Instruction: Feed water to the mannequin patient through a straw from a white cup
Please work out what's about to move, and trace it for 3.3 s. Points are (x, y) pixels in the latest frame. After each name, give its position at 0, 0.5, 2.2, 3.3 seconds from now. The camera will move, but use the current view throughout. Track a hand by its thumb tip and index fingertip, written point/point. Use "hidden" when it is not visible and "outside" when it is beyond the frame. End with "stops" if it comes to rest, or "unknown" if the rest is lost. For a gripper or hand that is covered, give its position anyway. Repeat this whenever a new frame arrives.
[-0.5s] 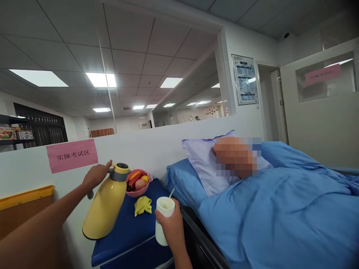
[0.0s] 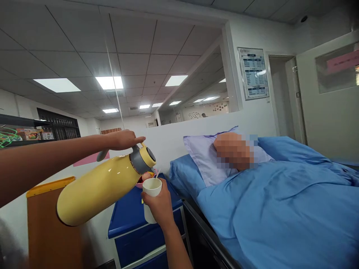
white cup with straw: (152, 200) (144, 214) (144, 220) (150, 221)
yellow thermos jug: (104, 187) (97, 188) (108, 188) (124, 191)
left hand: (142, 141)/(138, 142) (149, 163)/(137, 164) (157, 173)/(147, 169) (163, 177)/(153, 174)
right hand: (144, 193)/(152, 182) (135, 204)/(142, 189) (135, 207)/(143, 195) (141, 207)/(149, 197)

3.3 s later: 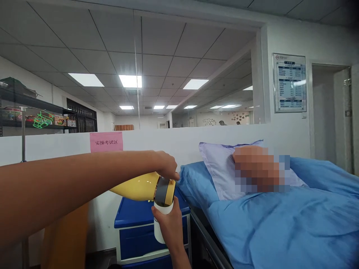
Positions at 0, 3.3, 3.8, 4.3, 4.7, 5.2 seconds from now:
white cup with straw: (163, 221) (266, 219) (293, 206) (304, 209) (299, 206) (298, 204)
yellow cloth: hidden (159, 195) (177, 206) (207, 222) (228, 191) (247, 182)
left hand: (180, 181)/(168, 175) (166, 196)/(166, 192) unknown
right hand: (155, 206)/(163, 197) (260, 213)/(265, 205) (281, 196)/(285, 192) (294, 195)/(293, 191) (288, 194)/(286, 190) (291, 189)/(282, 189)

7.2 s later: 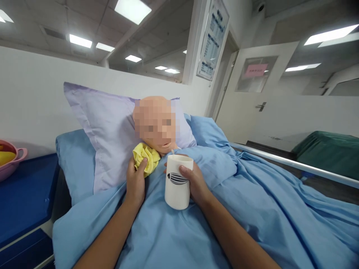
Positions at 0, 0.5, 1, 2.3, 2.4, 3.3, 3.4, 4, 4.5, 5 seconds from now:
white cup with straw: (179, 182) (187, 178) (190, 174) (189, 174) (189, 175) (186, 176) (185, 177) (180, 183) (180, 179) (179, 180)
yellow cloth: (146, 158) (178, 140) (171, 153) (171, 146) (171, 148) (166, 154) (164, 157) (148, 162) stops
left hand: (147, 158)/(142, 152) (169, 152)/(180, 143) (164, 164)/(178, 157) (175, 159)/(180, 153) (173, 162)/(178, 155) (168, 165)/(174, 163) (164, 167)/(173, 164) (146, 168)/(146, 160) stops
right hand: (178, 165)/(173, 160) (191, 162)/(188, 154) (196, 156)/(192, 153) (194, 156)/(191, 153) (194, 156)/(190, 153) (187, 160)/(186, 155) (186, 161)/(185, 155) (177, 166)/(173, 161) (180, 159)/(176, 160) (177, 159)/(175, 163)

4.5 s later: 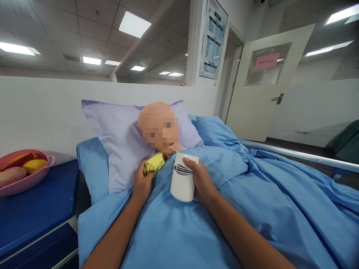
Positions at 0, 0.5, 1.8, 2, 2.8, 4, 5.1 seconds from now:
white cup with straw: (184, 177) (184, 178) (179, 185) (179, 185) (181, 185) (190, 174) (190, 174)
yellow cloth: (155, 163) (155, 163) (155, 164) (155, 164) (141, 152) (174, 142) (173, 146)
left hand: (153, 169)/(153, 161) (153, 170)/(153, 162) (154, 169)/(153, 162) (153, 169)/(153, 163) (144, 159)/(139, 150) (176, 157)/(187, 148) (177, 157)/(184, 150)
right hand: (183, 158)/(179, 160) (181, 159)/(179, 162) (174, 167)/(173, 164) (173, 168)/(172, 164) (178, 175)/(181, 161) (192, 157)/(194, 153) (190, 158)/(192, 154)

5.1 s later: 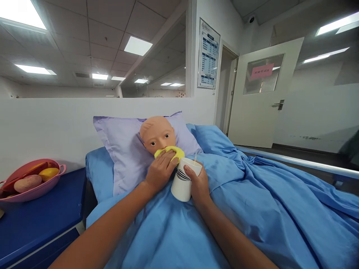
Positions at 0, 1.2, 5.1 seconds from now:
white cup with straw: (185, 179) hidden (51, 193)
yellow cloth: (170, 154) (15, 223) (19, 217)
left hand: (173, 164)/(179, 158) outside/(25, 222) unknown

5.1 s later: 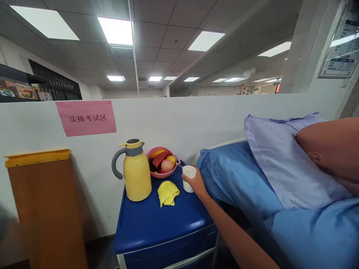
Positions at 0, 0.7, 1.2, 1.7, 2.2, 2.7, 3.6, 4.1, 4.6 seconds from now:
white cup with straw: (189, 179) (191, 179) (191, 179) (192, 183) (183, 213) (186, 227) (176, 229) (169, 223) (200, 243)
yellow thermos jug: (137, 173) (137, 173) (139, 175) (135, 180) (110, 209) (103, 212) (106, 207) (109, 206) hidden
right hand: (182, 175)/(191, 166) (184, 175)/(191, 168) (184, 175)/(190, 168) (184, 181)/(190, 170) (171, 208)/(178, 187) (173, 223)/(181, 202) (163, 224)/(171, 204) (156, 221)/(164, 200) (190, 238)/(192, 213)

